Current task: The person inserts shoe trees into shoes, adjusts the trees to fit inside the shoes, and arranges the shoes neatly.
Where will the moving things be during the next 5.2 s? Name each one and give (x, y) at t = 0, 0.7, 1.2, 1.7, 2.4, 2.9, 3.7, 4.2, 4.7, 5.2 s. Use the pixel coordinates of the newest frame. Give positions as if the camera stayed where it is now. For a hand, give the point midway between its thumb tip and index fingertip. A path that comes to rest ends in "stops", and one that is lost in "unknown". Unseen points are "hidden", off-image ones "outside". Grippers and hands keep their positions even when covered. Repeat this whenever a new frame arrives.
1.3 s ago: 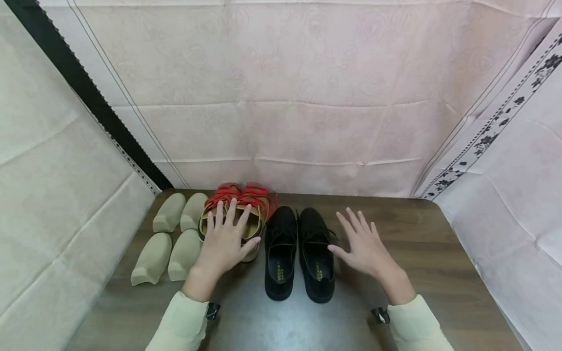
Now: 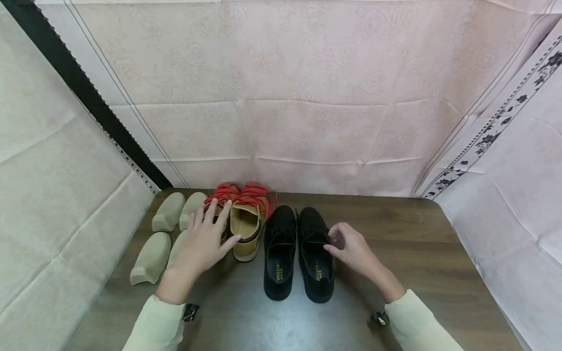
beige shoe tree: (176, 248) (176, 248) (176, 248) (176, 248) (176, 248) (190, 249) (193, 245) (190, 239) (188, 229) (192, 215)
left hand: (233, 218) (213, 218) (197, 224) (189, 235) (185, 247) (183, 257) (177, 257) (170, 253) (163, 246) (162, 234)

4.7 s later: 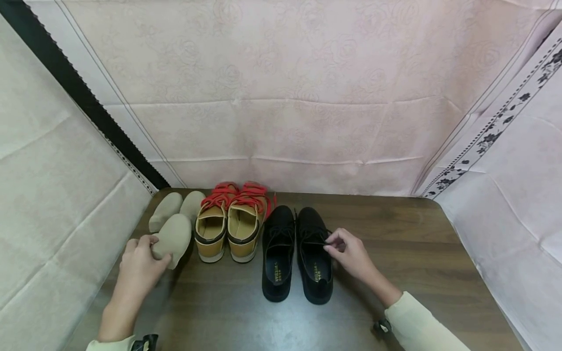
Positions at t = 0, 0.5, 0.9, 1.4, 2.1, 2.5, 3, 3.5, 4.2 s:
beige shoe tree: (174, 239) (174, 227) (180, 221) (201, 216) (232, 223) (248, 224) (267, 230) (283, 241) (292, 258)
left hand: (160, 248) (158, 236) (163, 231) (184, 225) (214, 224) (230, 223) (249, 227) (264, 236) (278, 250)

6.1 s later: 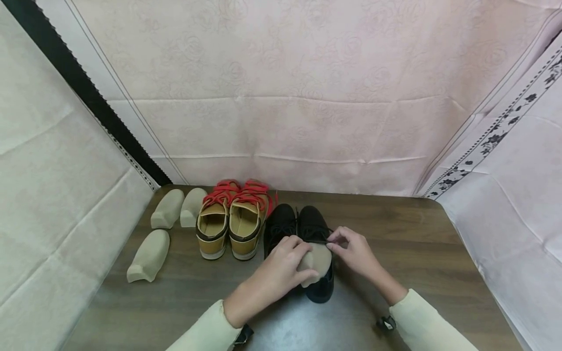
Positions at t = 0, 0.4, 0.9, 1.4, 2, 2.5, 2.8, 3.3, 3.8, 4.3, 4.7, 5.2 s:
left hand: (314, 261) (316, 263) (317, 262) (320, 258) (324, 255) (323, 254) (324, 253) (324, 252) (321, 247) stops

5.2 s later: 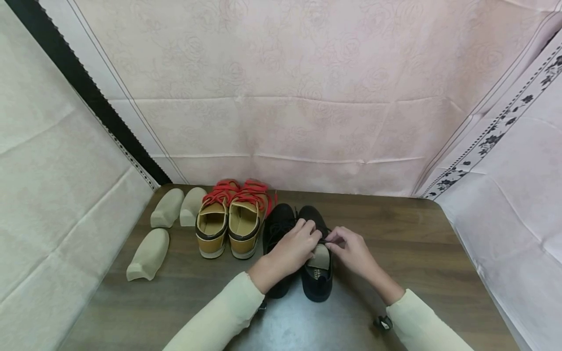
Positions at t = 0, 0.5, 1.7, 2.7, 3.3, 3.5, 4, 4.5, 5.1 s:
left hand: (316, 247) (317, 246) (317, 240) (315, 241) (315, 237) (315, 237) (314, 236) (306, 228) (297, 234)
right hand: (324, 243) (324, 243) (324, 243) (326, 244) (326, 245) (327, 244) (325, 247) (314, 273) (312, 284)

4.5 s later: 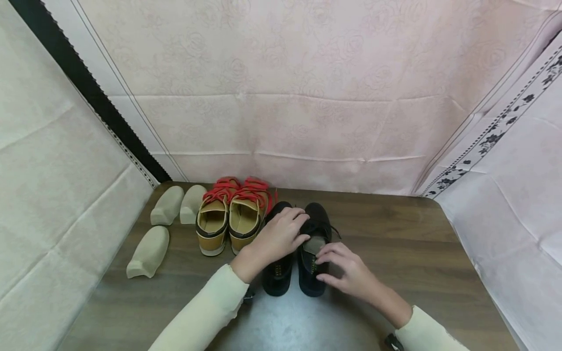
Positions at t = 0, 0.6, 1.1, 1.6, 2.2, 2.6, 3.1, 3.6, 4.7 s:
beige shoe tree: (314, 246) (314, 246) (315, 248) (323, 247) (337, 243) (348, 241) (360, 241) (371, 239) (401, 232)
black lace-up shoe: (314, 249) (315, 249) (315, 250) (322, 249) (335, 246) (347, 244) (358, 244) (369, 242) (398, 236)
left hand: (307, 227) (298, 232) (298, 232) (296, 232) (306, 237) (315, 240) (319, 242) (324, 244) (342, 251)
right hand: (315, 271) (313, 282) (315, 283) (324, 279) (342, 274) (354, 271) (367, 271) (380, 268) (410, 261)

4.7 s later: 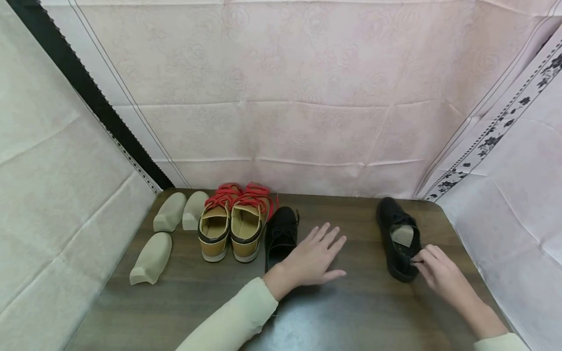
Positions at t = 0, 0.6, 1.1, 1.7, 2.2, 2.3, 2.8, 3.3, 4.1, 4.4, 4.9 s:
beige shoe tree: (402, 235) (412, 232) (419, 229) (425, 230) stops
black lace-up shoe: (399, 239) (408, 235) (415, 232) (420, 233) stops
left hand: (344, 255) (354, 259) unknown
right hand: (412, 264) (422, 258) (430, 254) (439, 254) (442, 255) (443, 255) (447, 255) (432, 251) (390, 246) (372, 250) (345, 245)

